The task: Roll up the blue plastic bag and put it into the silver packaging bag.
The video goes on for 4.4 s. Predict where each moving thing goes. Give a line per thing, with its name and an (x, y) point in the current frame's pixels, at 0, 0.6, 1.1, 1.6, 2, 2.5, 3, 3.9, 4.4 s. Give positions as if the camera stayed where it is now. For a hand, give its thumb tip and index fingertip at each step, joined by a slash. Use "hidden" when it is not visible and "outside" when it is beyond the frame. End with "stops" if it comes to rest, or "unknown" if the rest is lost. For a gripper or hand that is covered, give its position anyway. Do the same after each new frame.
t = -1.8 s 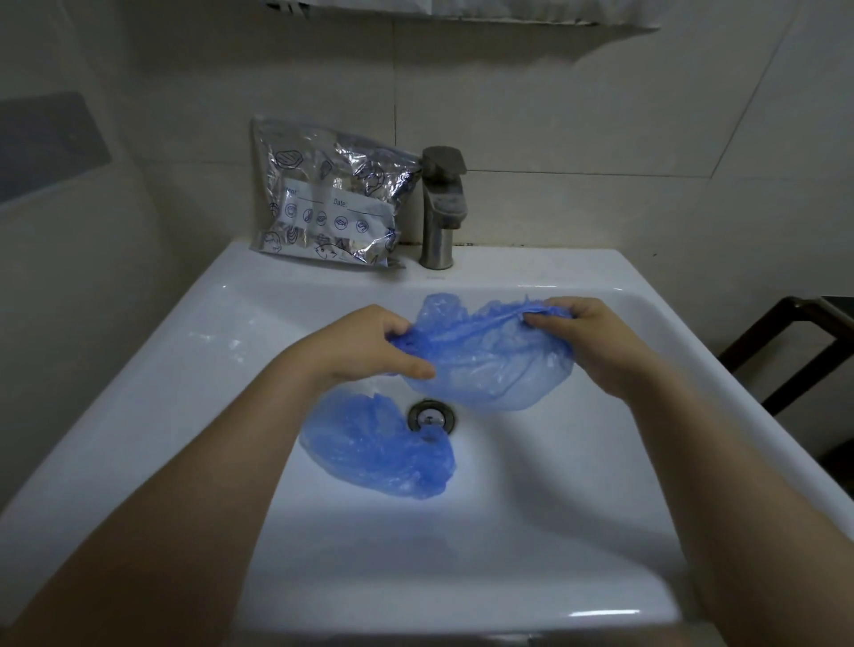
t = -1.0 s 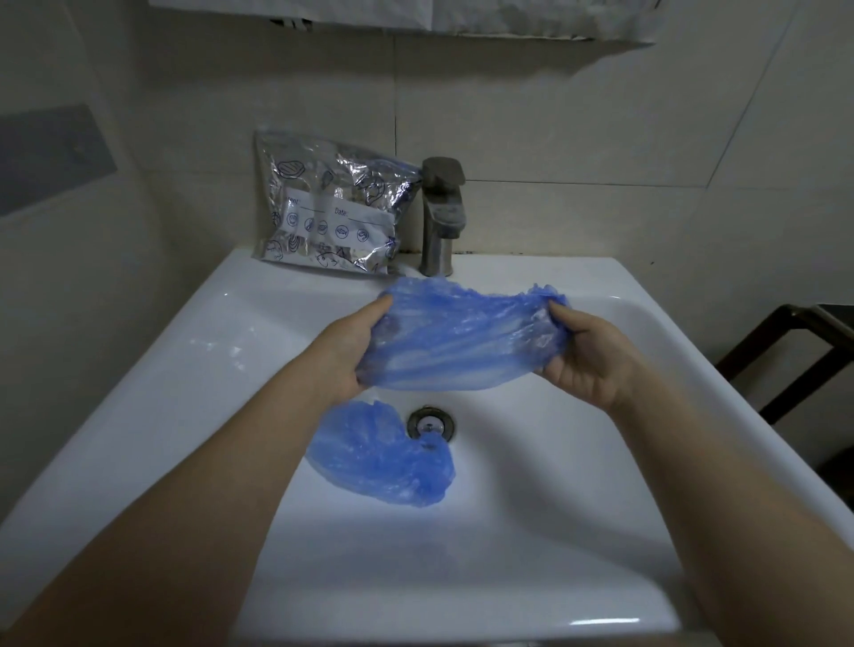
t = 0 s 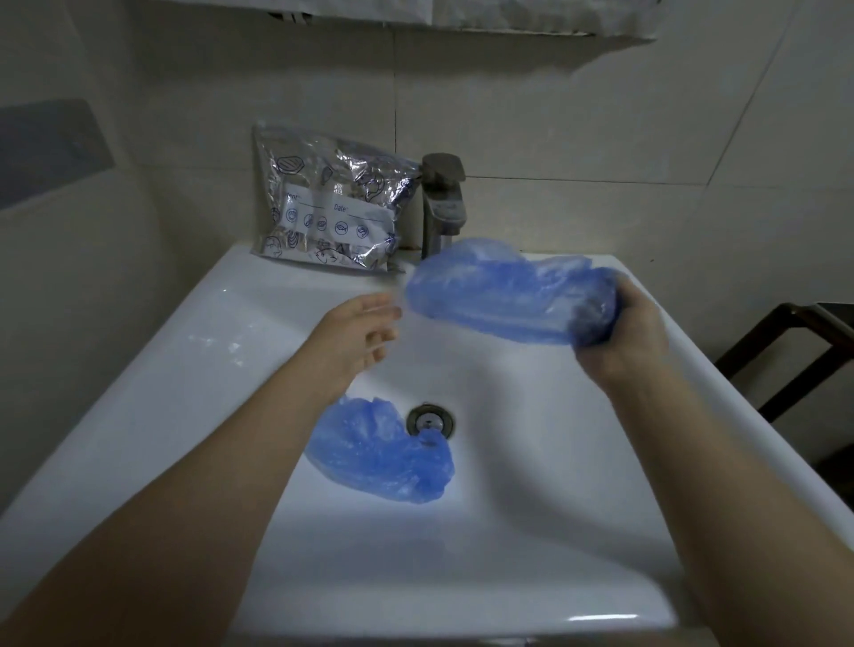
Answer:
blue plastic bag: (511, 293) (467, 238) (433, 267) (455, 271) (457, 256) (452, 236) (463, 260) (471, 363) (459, 358)
left hand: (397, 314)/(402, 297) (448, 305)/(466, 306) (404, 291)/(421, 285) (447, 326)/(450, 324) (427, 326)/(440, 311) (429, 315)/(445, 306) (429, 317)/(438, 312) (435, 322)/(433, 306) (415, 310)/(422, 301)
right hand: (589, 270)/(585, 265) (437, 336)/(437, 333) (501, 297)/(509, 308) (486, 309)/(477, 316) (497, 322)/(491, 318) (493, 313)/(476, 305) (501, 315)/(496, 305) (513, 318)/(517, 315) (509, 318)/(511, 321)

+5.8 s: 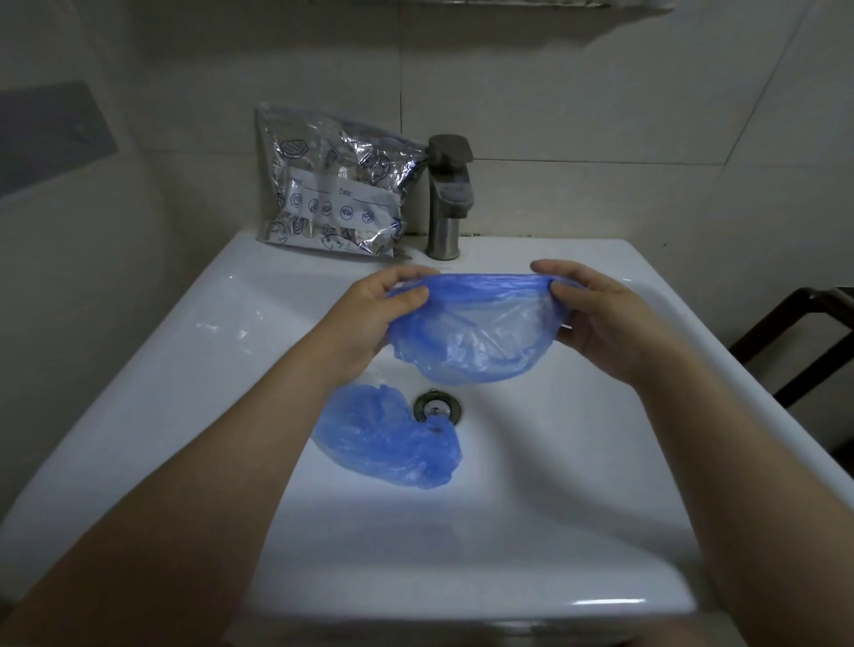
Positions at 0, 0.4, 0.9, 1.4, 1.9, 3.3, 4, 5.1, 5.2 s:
blue plastic bag: (478, 324) (470, 344) (463, 338) (474, 324) (462, 327) (467, 323) (444, 291) (436, 313) (433, 309)
left hand: (425, 293)/(437, 276) (437, 317)/(440, 311) (434, 323)/(440, 301) (425, 306)/(438, 293) (440, 317)/(421, 309) (453, 334)/(457, 313) (408, 256)/(399, 235) (422, 284)/(427, 288) (435, 290)/(426, 288)
right hand: (545, 288)/(532, 271) (506, 311)/(501, 319) (522, 314)/(518, 322) (544, 295)/(543, 285) (508, 319)/(507, 315) (488, 316)/(511, 315) (485, 303)/(484, 337) (477, 364)/(449, 346) (468, 343)/(451, 349)

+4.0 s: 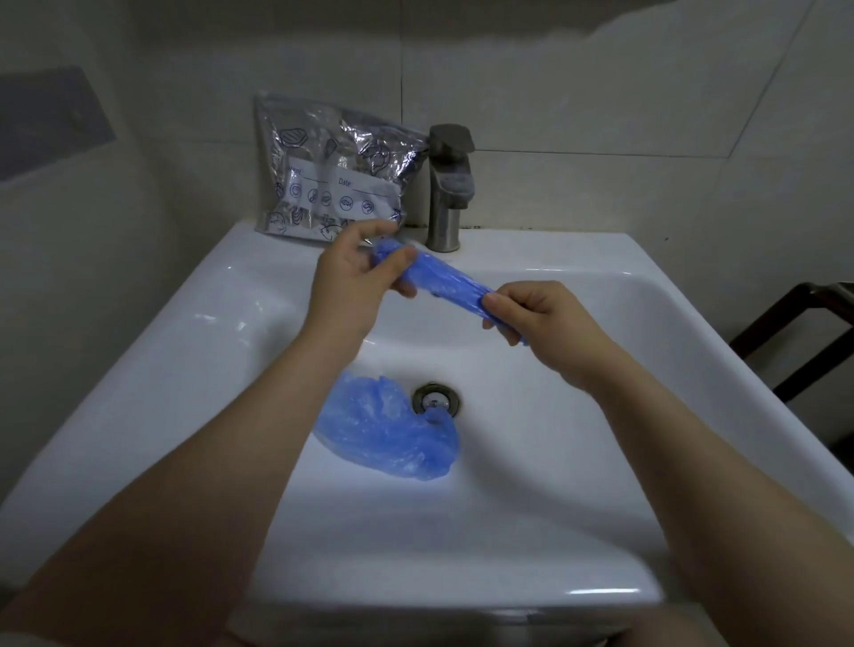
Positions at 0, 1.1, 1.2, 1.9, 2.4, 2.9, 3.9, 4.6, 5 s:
blue plastic bag: (444, 282) (435, 304) (432, 300) (441, 289) (455, 297) (473, 325) (453, 318) (460, 300) (445, 259)
left hand: (408, 246)/(399, 224) (422, 275)/(426, 278) (434, 281)/(426, 278) (447, 293)/(438, 279) (458, 289)/(466, 301) (480, 331)/(480, 313) (446, 320)/(467, 321) (458, 292)/(457, 291) (436, 256)/(443, 242)
right hand: (485, 294)/(484, 329) (476, 355)/(448, 337) (467, 334)/(450, 340) (455, 320)/(462, 274) (462, 320)/(460, 325) (476, 291)/(479, 299) (455, 328)/(442, 295) (458, 298)/(452, 295) (445, 264)/(424, 249)

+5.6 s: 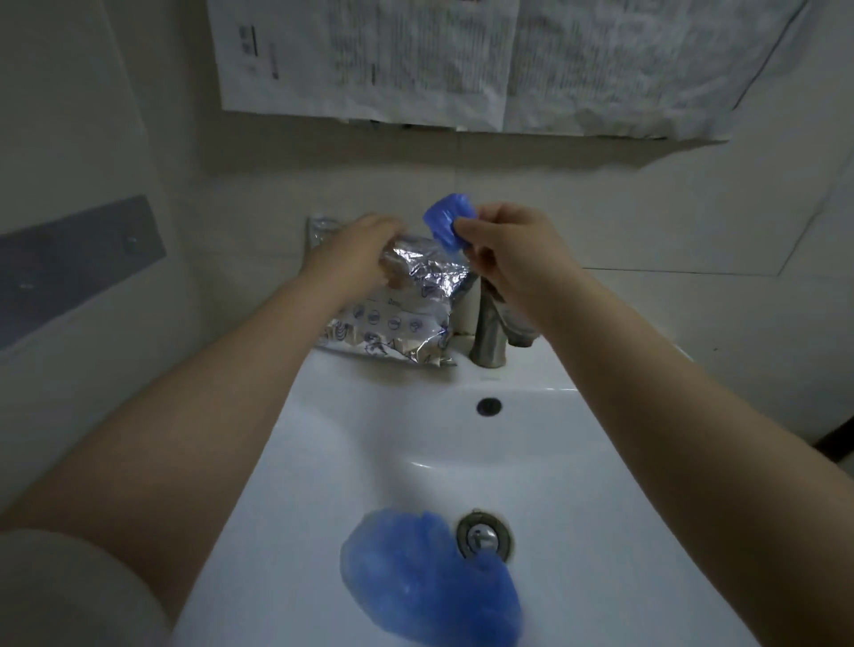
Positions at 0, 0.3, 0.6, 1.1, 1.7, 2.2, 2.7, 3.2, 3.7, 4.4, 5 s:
blue plastic bag: (450, 220) (429, 185) (402, 236) hidden hidden hidden hidden hidden hidden hidden hidden
blue plastic bag: (430, 582) (430, 582) (430, 582) (430, 582) (430, 582) (430, 582) (440, 574) (527, 515) (515, 457) (509, 450) (494, 421)
left hand: (387, 263)/(406, 223) (386, 237)/(387, 235) (381, 239)/(382, 239) (366, 225)/(363, 225) (407, 325)/(388, 317) (393, 339)/(379, 362) (468, 507)/(467, 475) (504, 470)/(500, 466) (493, 526)/(460, 514) (441, 431)/(459, 409) (504, 438)/(473, 405)
right hand: (455, 232)/(460, 232) (442, 197)/(434, 167) (401, 230)/(390, 231) (383, 234)/(399, 243) (427, 251)/(423, 257) (411, 383)/(401, 374) (469, 538)/(467, 535) (544, 490)/(563, 513) (546, 483)/(541, 479) (569, 461)/(587, 469) (548, 471)/(533, 459)

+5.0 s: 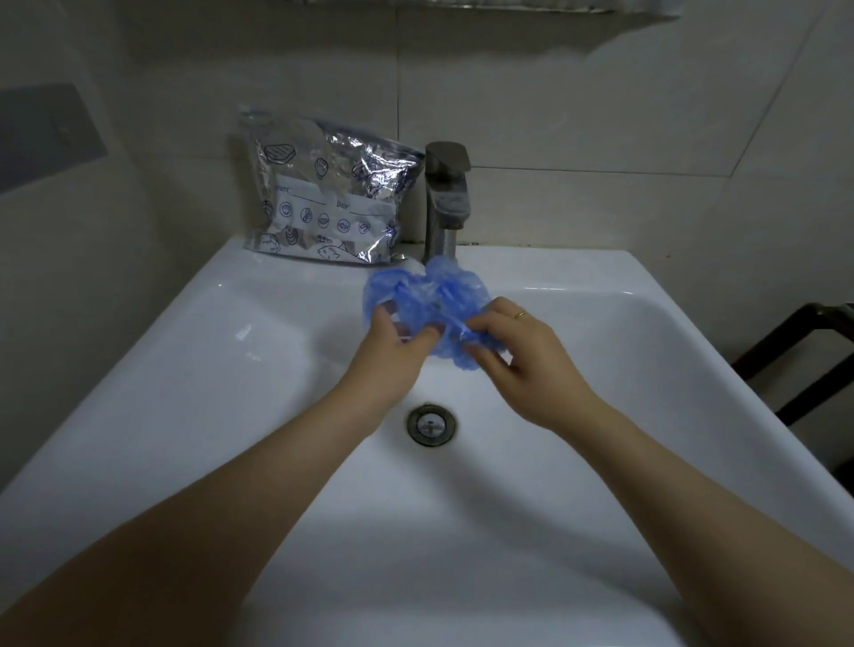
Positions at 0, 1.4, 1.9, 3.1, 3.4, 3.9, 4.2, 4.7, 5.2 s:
blue plastic bag: (430, 307) (445, 337) (438, 348) (458, 320) (445, 324) (460, 316) (501, 315) (454, 311) (459, 308)
left hand: (435, 320)/(412, 295) (393, 292)/(407, 281) (377, 307)/(382, 309) (354, 294)/(380, 276) (345, 285)/(369, 270) (344, 281)/(358, 274) (380, 293)/(389, 278) (437, 323)/(449, 307) (438, 327)/(449, 301)
right hand: (468, 340)/(457, 332) (500, 337)/(476, 319) (540, 339)/(497, 321) (531, 302)/(528, 281) (529, 298)/(503, 308) (573, 281)/(564, 277) (596, 271)/(581, 253) (432, 406)/(413, 359) (471, 343)/(463, 347)

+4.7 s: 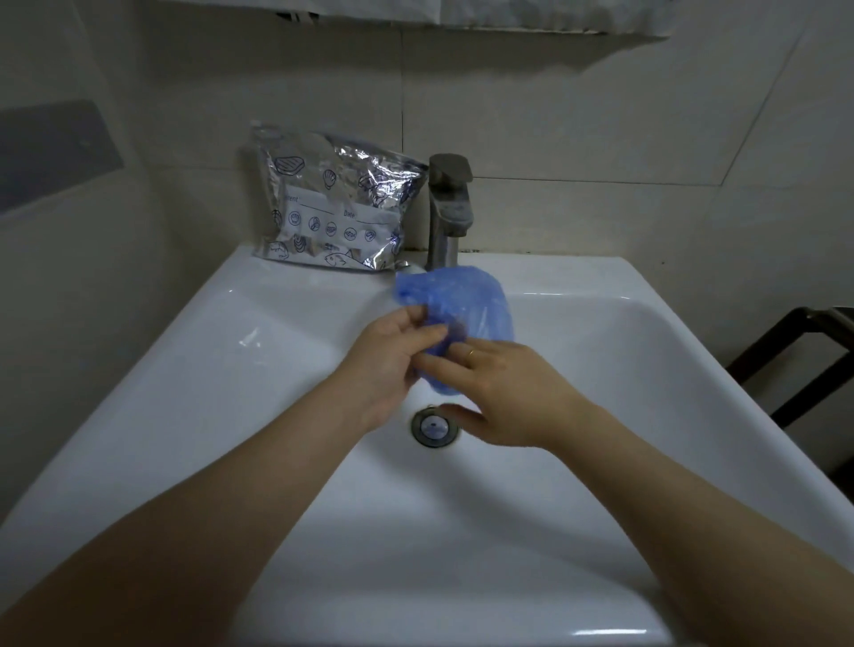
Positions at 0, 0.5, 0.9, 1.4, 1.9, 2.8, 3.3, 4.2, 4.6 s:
blue plastic bag: (460, 313) (467, 312) (465, 326) (468, 320) (467, 336) (476, 328) (464, 383) (475, 366) (478, 364)
left hand: (443, 326)/(455, 311) (445, 330)/(455, 304) (431, 325)/(443, 319) (418, 309)/(446, 307) (438, 330)/(444, 328) (428, 323)/(428, 377) (439, 340)/(413, 348) (426, 324)/(433, 324) (418, 322)/(447, 309)
right hand: (439, 406)/(420, 360) (476, 345)/(468, 349) (494, 332)/(477, 350) (512, 313)/(484, 316) (493, 337)/(488, 336) (533, 360)/(513, 369) (507, 357)/(508, 347) (527, 320)/(507, 317) (532, 325)/(515, 322)

